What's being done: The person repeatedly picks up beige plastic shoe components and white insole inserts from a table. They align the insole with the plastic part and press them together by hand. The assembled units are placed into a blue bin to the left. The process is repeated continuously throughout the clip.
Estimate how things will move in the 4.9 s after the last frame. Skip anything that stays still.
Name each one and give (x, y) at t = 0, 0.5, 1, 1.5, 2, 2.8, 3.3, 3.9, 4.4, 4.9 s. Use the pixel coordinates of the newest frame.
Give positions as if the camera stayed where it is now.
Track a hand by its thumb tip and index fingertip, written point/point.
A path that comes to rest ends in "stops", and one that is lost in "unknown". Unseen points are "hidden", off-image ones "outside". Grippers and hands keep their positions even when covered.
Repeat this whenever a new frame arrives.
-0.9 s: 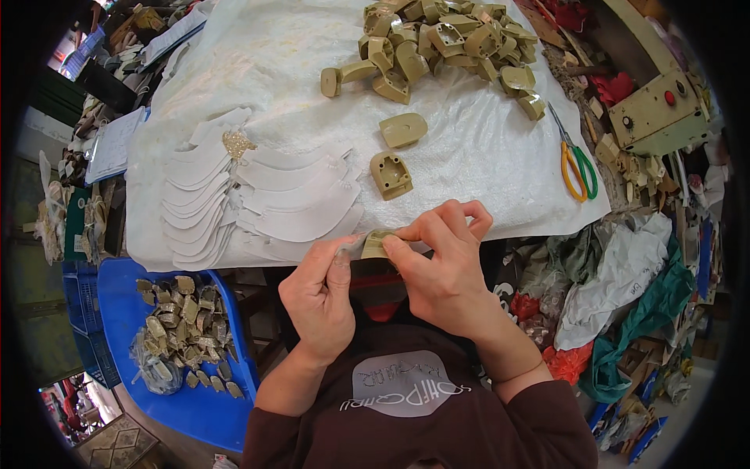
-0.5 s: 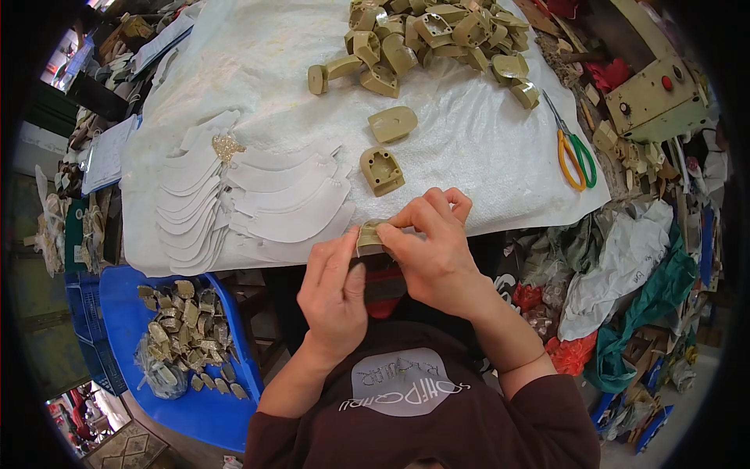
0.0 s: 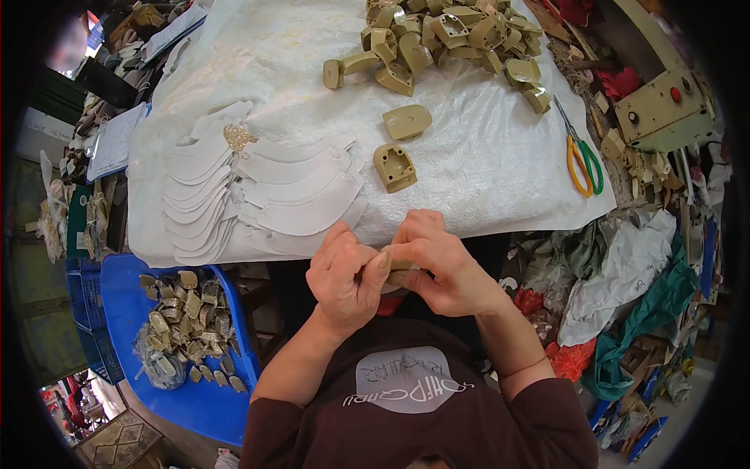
beige plastic heel with glitter wrap: (396, 273) (351, 248) (398, 261) (398, 268) (394, 258) (402, 256) (396, 264) (394, 272) (381, 248) (395, 250)
left hand: (394, 258)/(382, 251) (353, 266)/(344, 269) (389, 278)/(390, 277) (397, 278)/(378, 283) (391, 263)/(375, 252) (404, 277)/(393, 270) (386, 266)/(384, 210) (370, 268)/(367, 211) (354, 235)/(359, 198) (410, 274)/(387, 226)
right hand: (401, 278)/(384, 262) (401, 280)/(402, 249) (439, 248)/(411, 246) (413, 260)/(394, 235) (414, 252)/(404, 219) (414, 269)/(399, 221) (393, 294)/(394, 234) (394, 261)/(369, 239) (394, 250)/(379, 215) (411, 252)/(402, 219)

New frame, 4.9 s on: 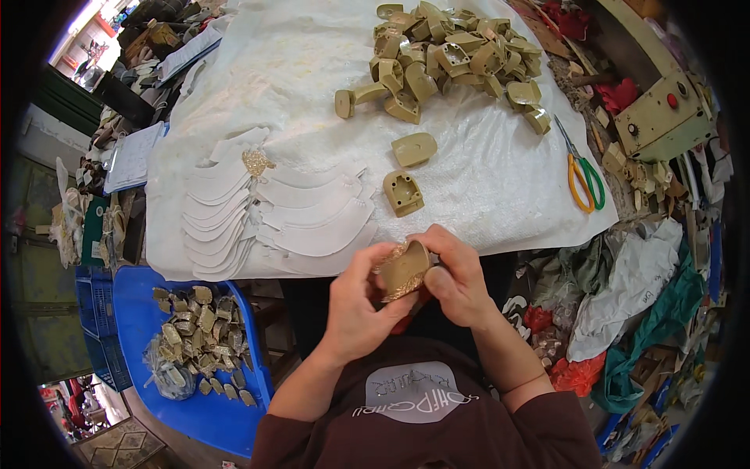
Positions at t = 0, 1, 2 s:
beige plastic heel with glitter wrap: (402, 271) (404, 268) (202, 305)
left hand: (417, 293)/(395, 248) (415, 278)/(390, 258) (201, 301)/(187, 291)
right hand: (417, 272)/(408, 242) (422, 242)/(402, 236) (354, 238)/(344, 234)

